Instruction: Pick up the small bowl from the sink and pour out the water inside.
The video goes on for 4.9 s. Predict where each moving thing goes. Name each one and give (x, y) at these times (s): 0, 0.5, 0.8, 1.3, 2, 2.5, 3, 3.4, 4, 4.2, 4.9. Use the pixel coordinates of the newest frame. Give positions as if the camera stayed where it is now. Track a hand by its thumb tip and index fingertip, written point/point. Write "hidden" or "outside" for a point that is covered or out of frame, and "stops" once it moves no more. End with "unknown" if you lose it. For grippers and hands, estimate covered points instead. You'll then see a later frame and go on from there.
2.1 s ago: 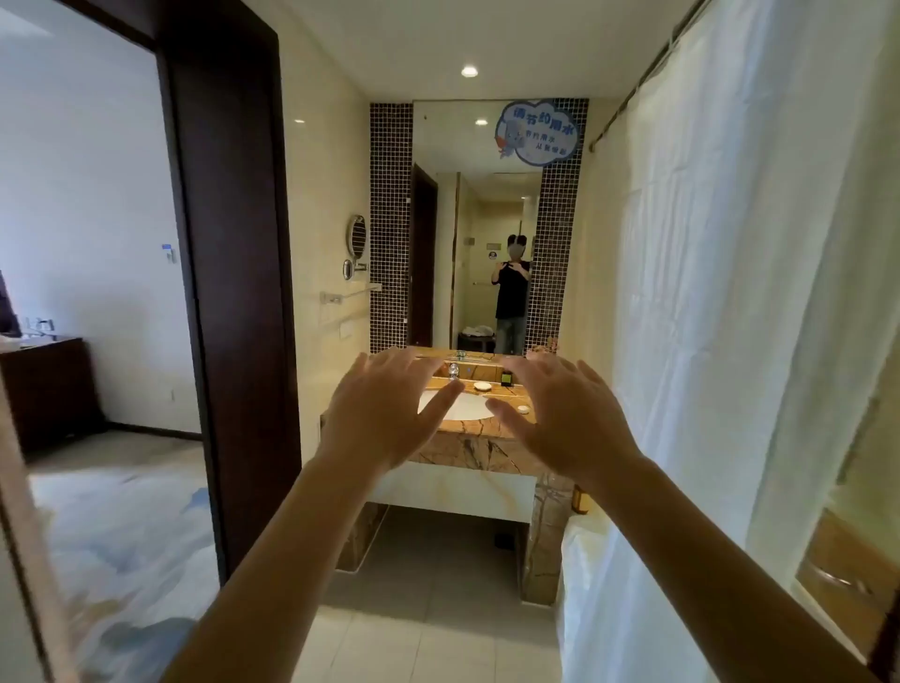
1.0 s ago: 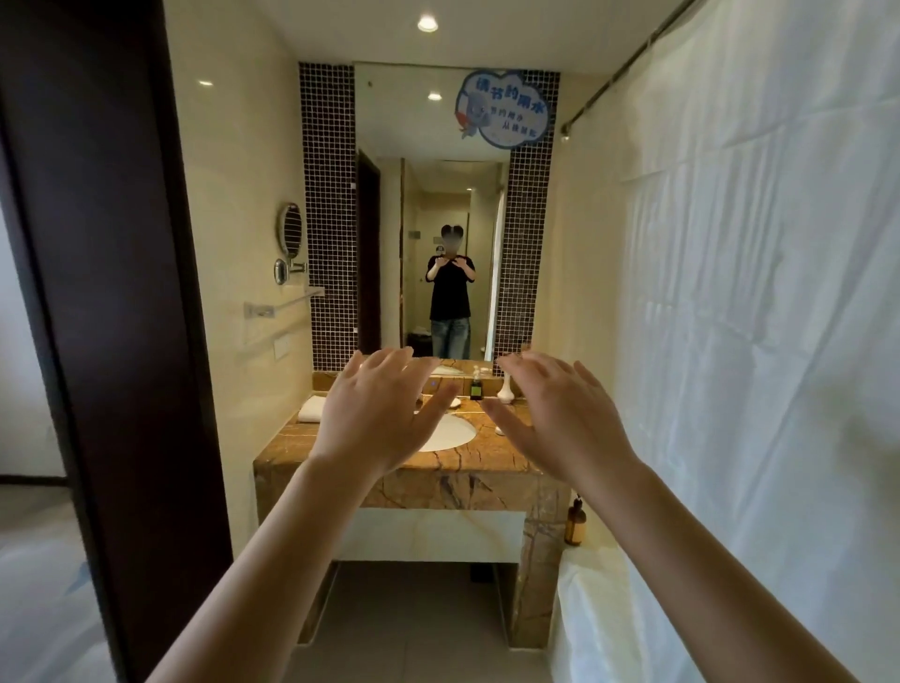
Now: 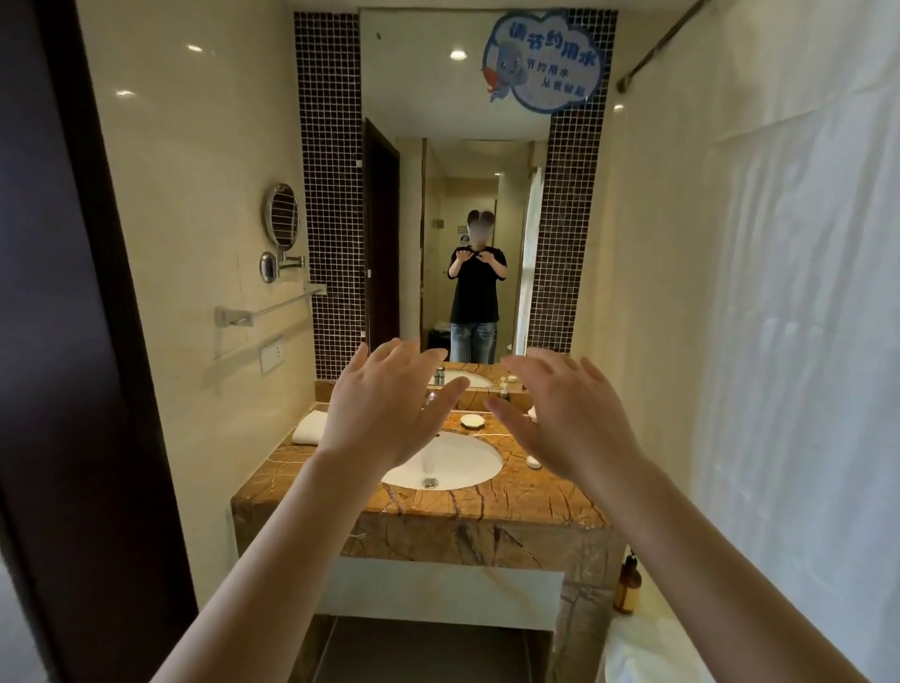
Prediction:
left hand: (464, 373)/(440, 350) (418, 325)/(409, 310) (406, 308)/(402, 298) (437, 299)/(431, 284) (446, 292)/(441, 285) (442, 285)/(440, 278) (459, 280)/(456, 276) (467, 281)/(462, 277) (472, 367)/(468, 367) (472, 396)/(468, 398) (464, 415)/(460, 418)
right hand: (486, 391)/(505, 360) (441, 336)/(463, 314) (430, 322)/(452, 306) (451, 303)/(465, 292) (459, 298)/(469, 290) (456, 289)/(467, 280) (471, 283)/(480, 276) (478, 285)/(484, 278) (480, 364)/(487, 361) (481, 393)/(487, 392) (479, 420)/(482, 422)

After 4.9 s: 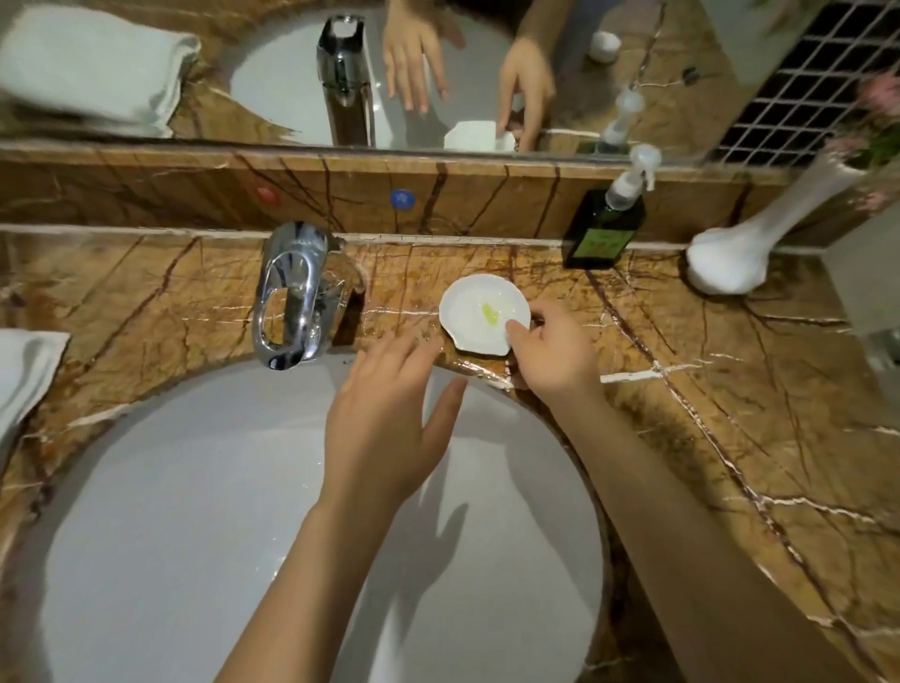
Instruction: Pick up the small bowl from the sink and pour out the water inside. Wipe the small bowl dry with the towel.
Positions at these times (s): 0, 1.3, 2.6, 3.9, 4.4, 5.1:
small white shell-shaped bowl: (484, 314) (298, 472) (119, 393) (35, 383) (9, 369) outside
white folded towel: (22, 383) (22, 383) outside outside outside (10, 456)
left hand: (457, 374)/(436, 339) (173, 527)/(188, 495) (2, 368)/outside (36, 430)/(34, 394) outside/(13, 422) outside
right hand: (512, 317)/(520, 309) (342, 475)/(337, 459) (175, 411)/(159, 394) (72, 384)/(27, 377) (75, 369)/outside outside/(18, 375)

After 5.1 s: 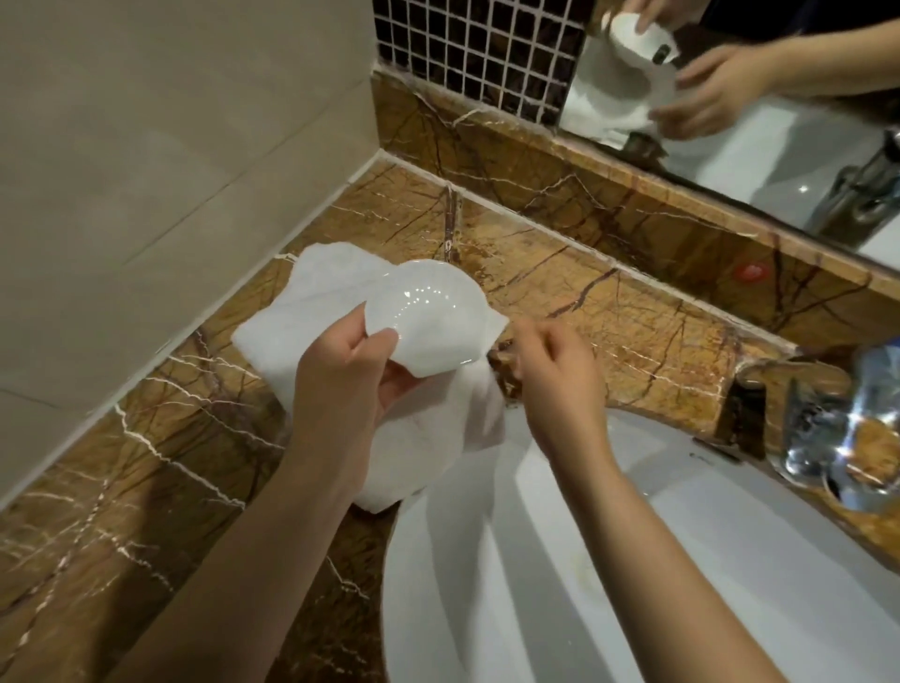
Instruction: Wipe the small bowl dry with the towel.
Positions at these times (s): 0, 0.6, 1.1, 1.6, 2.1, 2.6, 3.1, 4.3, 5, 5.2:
small white shell-shaped bowl: (427, 317) (382, 311) (374, 302) (379, 315) (406, 302) (427, 319) (451, 319) (432, 327) (412, 313) (404, 315)
white folded towel: (368, 373) (436, 375) (431, 346) (445, 357) (435, 378) (442, 381) (439, 376) (428, 375) (421, 353) (426, 357)
left hand: (397, 328)/(417, 312) (358, 326)/(374, 301) (361, 328)/(386, 331) (353, 331)/(378, 314) (366, 308)/(375, 295) (397, 292)/(428, 295) (427, 321)/(438, 332) (402, 320)/(420, 310) (388, 299)/(417, 300) (361, 296)/(386, 303)
right hand: (514, 325)/(507, 346) (513, 360)/(518, 343) (374, 321)/(367, 275) (417, 385)/(390, 365) (500, 331)/(486, 271) (490, 330)/(481, 327) (508, 316)/(498, 299) (487, 344)/(479, 284) (426, 378)/(431, 319) (409, 420)/(397, 348)

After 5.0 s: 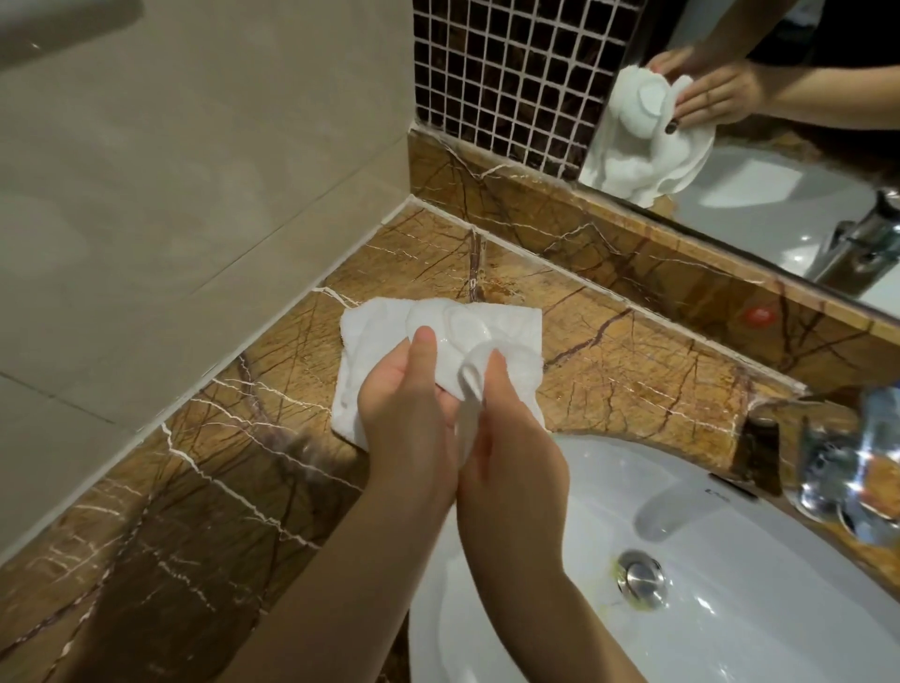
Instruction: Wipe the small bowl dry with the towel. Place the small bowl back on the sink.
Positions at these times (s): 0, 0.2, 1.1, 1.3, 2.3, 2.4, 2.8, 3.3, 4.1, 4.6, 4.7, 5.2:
small white shell-shaped bowl: (450, 345) (440, 346) (374, 292) (383, 307) (680, 420) (764, 469) outside outside outside outside stops
white folded towel: (439, 383) (443, 387) (408, 374) (403, 373) (366, 338) stops
left hand: (429, 332)/(454, 333) (403, 329)/(423, 335) (354, 300)/(346, 362) (365, 326)/(385, 341) (561, 407)/(569, 294) (636, 455)/(636, 343) outside outside outside outside outside outside
right hand: (465, 404)/(467, 351) (446, 444)/(435, 377) (424, 349)/(452, 323) (434, 348)/(469, 312) (725, 446)/(693, 464) (807, 502)/(763, 514) outside outside outside outside outside outside

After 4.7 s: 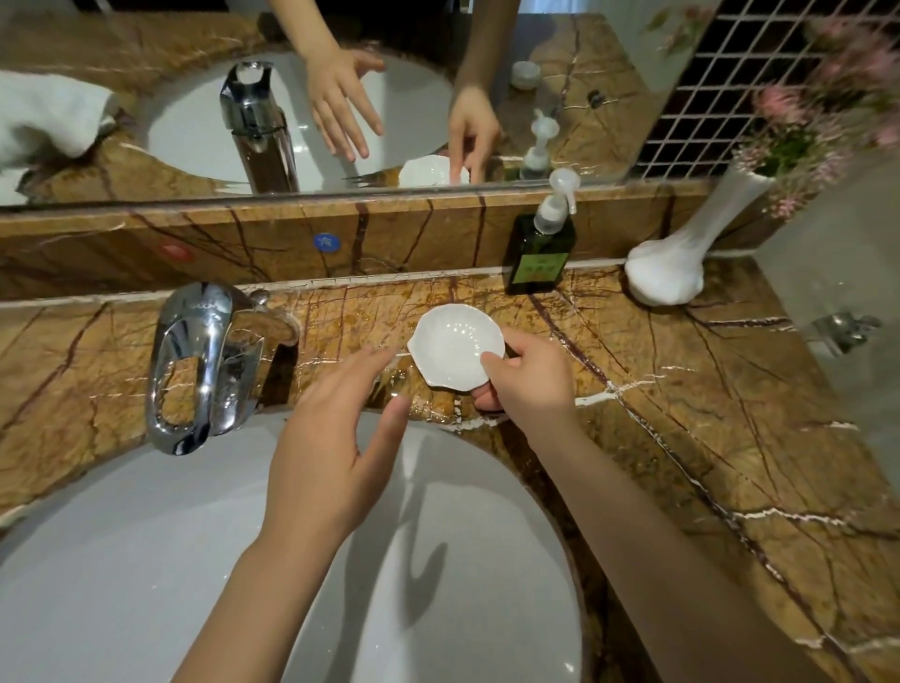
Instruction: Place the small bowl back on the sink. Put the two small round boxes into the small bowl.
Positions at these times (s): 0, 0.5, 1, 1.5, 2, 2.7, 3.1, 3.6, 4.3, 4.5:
small round white box: (731, 628) (731, 628) (731, 628) (731, 628) (731, 628) (739, 636) (625, 540) (568, 531) (436, 372) (455, 354)
small round white box: (717, 636) (717, 636) (717, 636) (717, 636) (717, 636) (712, 624) (709, 617) (699, 611) (581, 393) (563, 370)
left hand: (404, 388)/(402, 344) (392, 367)/(384, 307) (298, 332)/(308, 200) (717, 559)/(635, 354) (857, 676)/(797, 538) (743, 671)/(764, 605) (632, 576)/(648, 506) (576, 565)/(590, 497) (452, 388)/(442, 334) (463, 367)/(448, 339)
right hand: (497, 358)/(488, 324) (479, 310)/(507, 255) (410, 350)/(522, 181) (815, 567)/outside outside (821, 664)/(892, 598) (697, 640)/(719, 563) (706, 644)/(711, 577) (561, 405)/(569, 337) (549, 387)/(555, 335)

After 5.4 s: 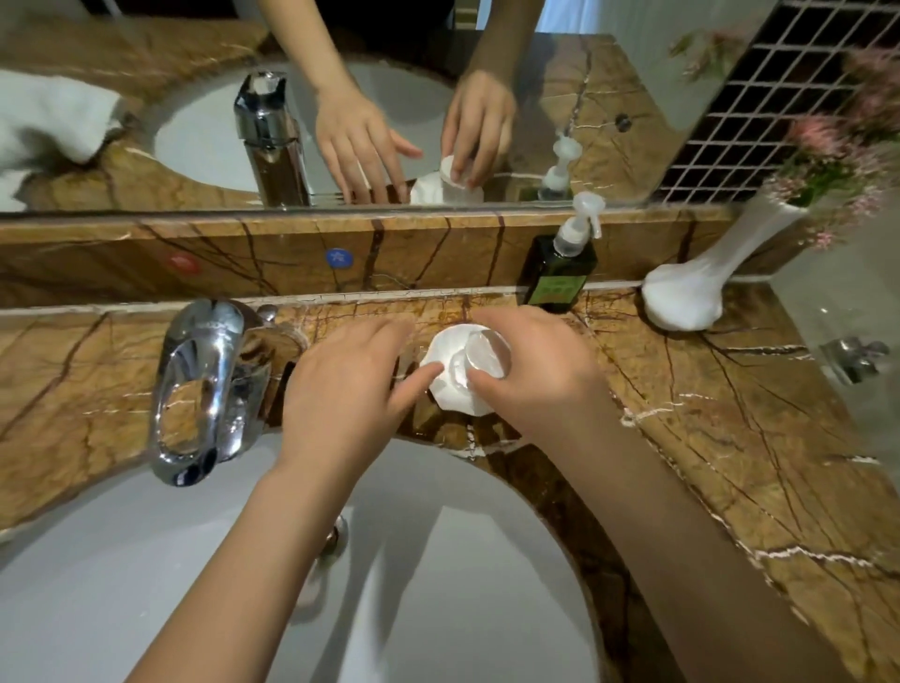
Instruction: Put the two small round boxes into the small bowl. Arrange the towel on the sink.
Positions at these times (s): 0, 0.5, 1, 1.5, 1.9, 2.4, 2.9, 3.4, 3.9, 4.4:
small round white box: (487, 355) (469, 362) (474, 363) (474, 363) (474, 363) (474, 363) hidden hidden hidden hidden
left hand: (438, 361)/(406, 329) (402, 360)/(390, 344) (451, 298)/(423, 273) outside outside/(57, 60) unknown
right hand: (471, 360)/(474, 306) (464, 372)/(460, 323) (492, 317)/(519, 243) outside (175, 157)/outside outside outside outside outside outside

